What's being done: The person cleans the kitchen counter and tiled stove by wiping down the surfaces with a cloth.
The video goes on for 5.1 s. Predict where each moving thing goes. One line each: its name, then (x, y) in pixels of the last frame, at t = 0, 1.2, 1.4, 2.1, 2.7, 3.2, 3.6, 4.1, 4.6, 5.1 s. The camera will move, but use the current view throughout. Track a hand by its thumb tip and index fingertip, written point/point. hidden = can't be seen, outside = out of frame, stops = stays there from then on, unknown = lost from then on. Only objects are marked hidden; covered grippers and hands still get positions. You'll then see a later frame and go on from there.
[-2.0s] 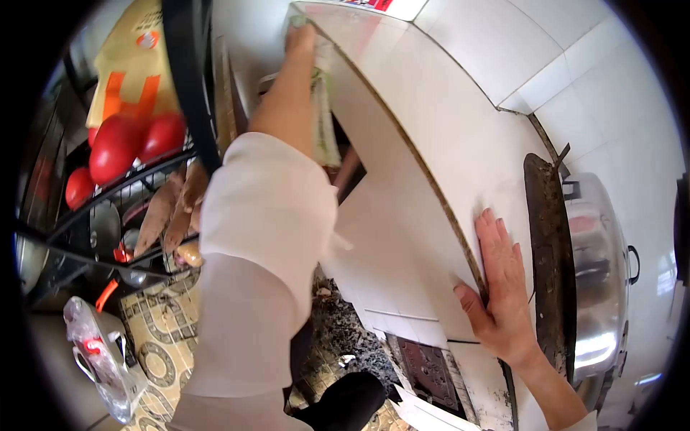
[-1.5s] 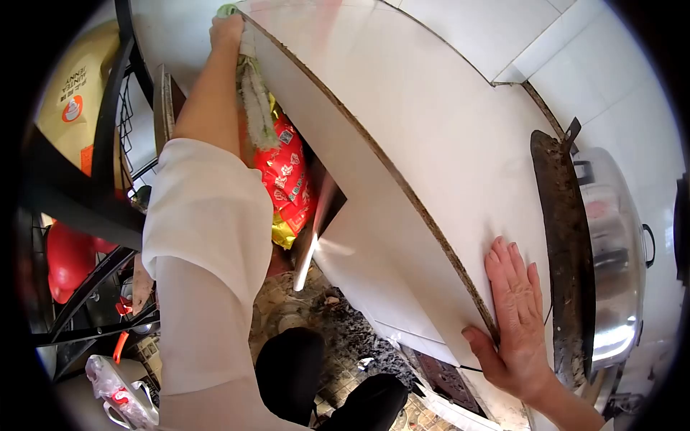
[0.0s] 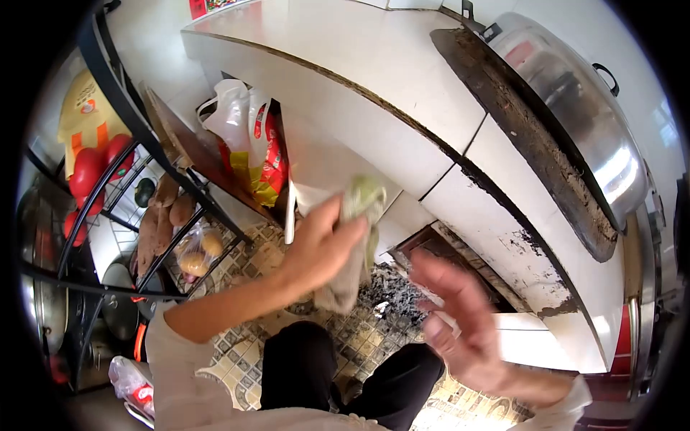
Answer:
green and white cleaning cloth: (354, 232) (332, 277) (303, 179) (376, 223) (384, 205) (346, 248) (357, 195) (325, 207) (302, 165) (341, 279)
left hand: (366, 219)/(371, 202) (317, 244)/(345, 246) (302, 174)/(278, 158) (392, 239)/(394, 237) (390, 215)/(395, 207) (354, 250)/(365, 239) (368, 212)/(333, 165) (334, 215)/(315, 188) (300, 161)/(281, 143) (338, 254)/(346, 259)
right hand: (414, 336)/(426, 259) (393, 298)/(399, 282) (404, 327)/(405, 314) (411, 326)/(411, 315) (406, 326)/(403, 316) (399, 327)/(395, 317) (391, 325)/(388, 316) (382, 332)/(378, 323) (395, 330)/(392, 321) (374, 330)/(372, 319)

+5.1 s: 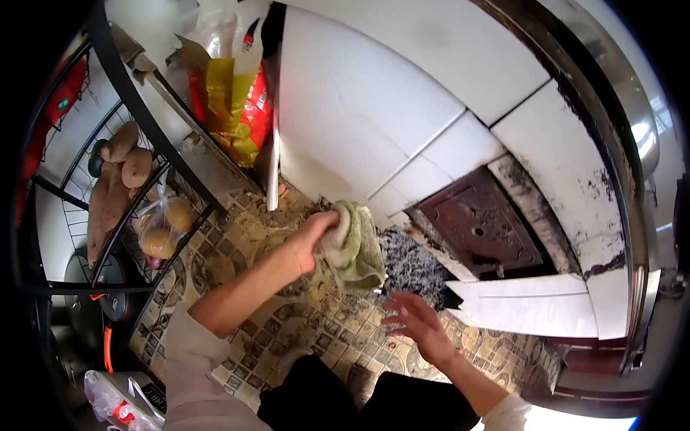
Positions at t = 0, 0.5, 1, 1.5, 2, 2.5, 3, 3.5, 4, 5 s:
green and white cleaning cloth: (351, 246) (362, 259) (384, 196) (377, 198) (351, 231) (346, 203) (319, 146) (296, 156) (387, 247) (374, 234)
left hand: (347, 213)/(355, 221) (365, 254)/(360, 237) (389, 202)/(397, 193) (377, 212)/(402, 207) (356, 226)/(359, 213) (351, 199)/(346, 190) (337, 152)/(309, 128) (294, 156)/(279, 152) (386, 242)/(380, 237) (377, 228)/(366, 223)
right hand: (402, 310)/(393, 295) (382, 308)/(376, 287) (449, 326)/(443, 312) (443, 323)/(437, 312) (441, 333)/(434, 323) (445, 335)/(439, 324) (439, 324)/(432, 313) (438, 325)/(432, 316) (426, 325)/(419, 314) (433, 330)/(425, 320)

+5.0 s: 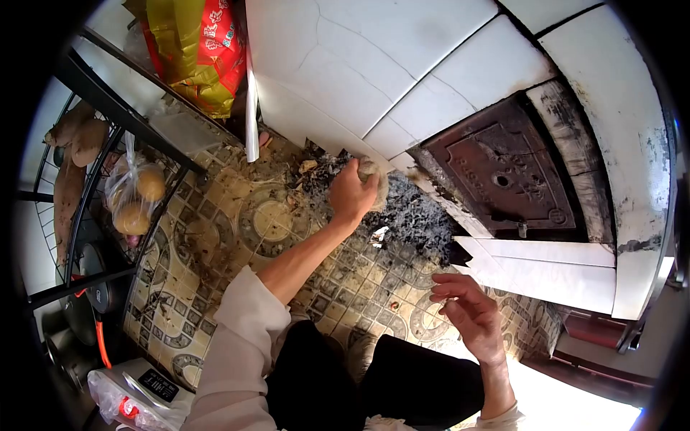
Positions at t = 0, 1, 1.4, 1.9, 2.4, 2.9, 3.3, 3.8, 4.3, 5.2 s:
green and white cleaning cloth: (372, 181) (368, 181) (366, 183) (370, 180) (364, 168) (330, 145) (274, 112) (282, 139) (330, 162) (451, 310)
left hand: (374, 174)/(361, 169) (375, 168)/(366, 164) (375, 166)/(370, 164) (370, 159)/(366, 159) (371, 155)/(369, 155) (338, 146)/(326, 130) (274, 110)/(258, 100) (273, 117)/(283, 122) (322, 132)/(333, 142) (465, 311)/(451, 295)
right hand: (447, 304)/(438, 290) (449, 303)/(442, 292) (451, 302)/(444, 290) (447, 301)/(438, 291) (439, 304)/(430, 294) (447, 308)/(437, 295) (451, 298)/(440, 289) (456, 298)/(446, 287) (450, 303)/(441, 290) (431, 334)/(467, 290)

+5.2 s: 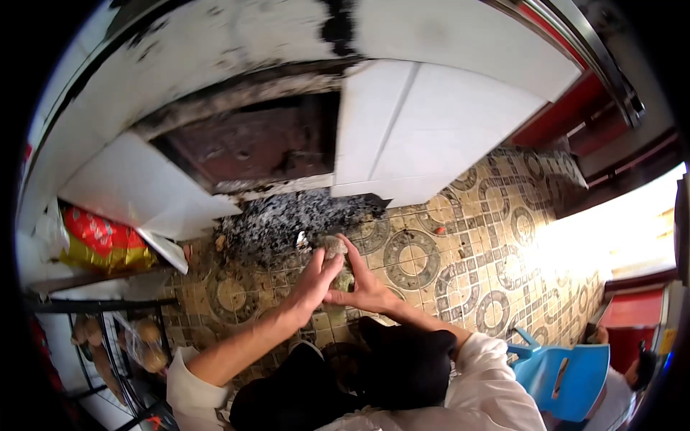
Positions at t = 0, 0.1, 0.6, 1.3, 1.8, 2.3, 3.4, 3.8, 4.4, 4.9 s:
green and white cleaning cloth: (334, 264) (360, 274) (459, 221) (392, 240) (411, 206) (404, 207) (319, 269) (330, 230) (265, 204) (259, 207)
left hand: (337, 257)/(335, 250) (359, 260)/(354, 248) (358, 290)/(362, 276) (327, 258)/(329, 250) (332, 255)/(336, 249) (320, 257)/(323, 253) (339, 288)/(323, 241) (344, 251)/(319, 218) (258, 207)/(260, 202) (253, 205)/(255, 203)
right hand: (328, 297)/(340, 235) (351, 278)/(353, 238) (466, 213)/(462, 213) (397, 231)/(389, 227) (420, 197)/(421, 197) (412, 196)/(406, 196) (310, 261)/(310, 251) (332, 235)/(331, 221) (272, 211)/(276, 197) (270, 211)/(276, 192)

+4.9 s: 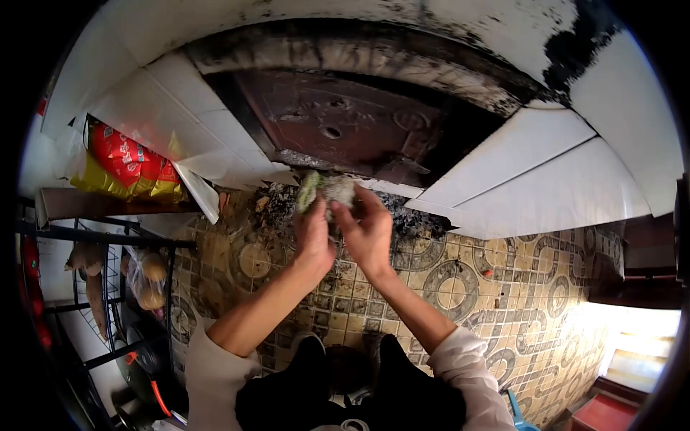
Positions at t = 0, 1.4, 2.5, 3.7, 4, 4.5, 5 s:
green and white cleaning cloth: (326, 194) (300, 200) (315, 213) (334, 219) (325, 218) (308, 220) (311, 221)
left hand: (319, 190)/(320, 185) (284, 183)/(286, 182) (293, 176)/(290, 181) (315, 181)/(306, 187) (309, 181)/(299, 184) (287, 185)/(283, 177) (307, 179)/(298, 176)
right hand: (337, 206)/(351, 185) (347, 256)/(345, 242) (329, 204)/(324, 202) (351, 208)/(332, 208) (340, 205)/(324, 209) (317, 200)/(303, 210) (321, 200)/(300, 203)

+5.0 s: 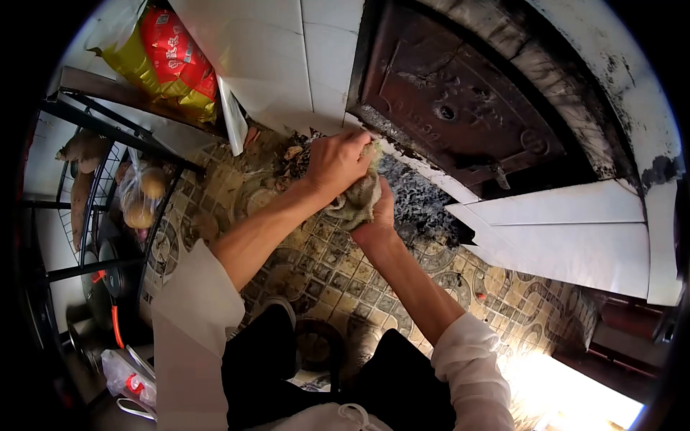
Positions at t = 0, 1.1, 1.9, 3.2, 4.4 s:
left hand: (374, 144)/(365, 138) (370, 149)/(366, 141) (361, 141)/(354, 137) (362, 142)/(358, 135) (348, 160)/(356, 156)

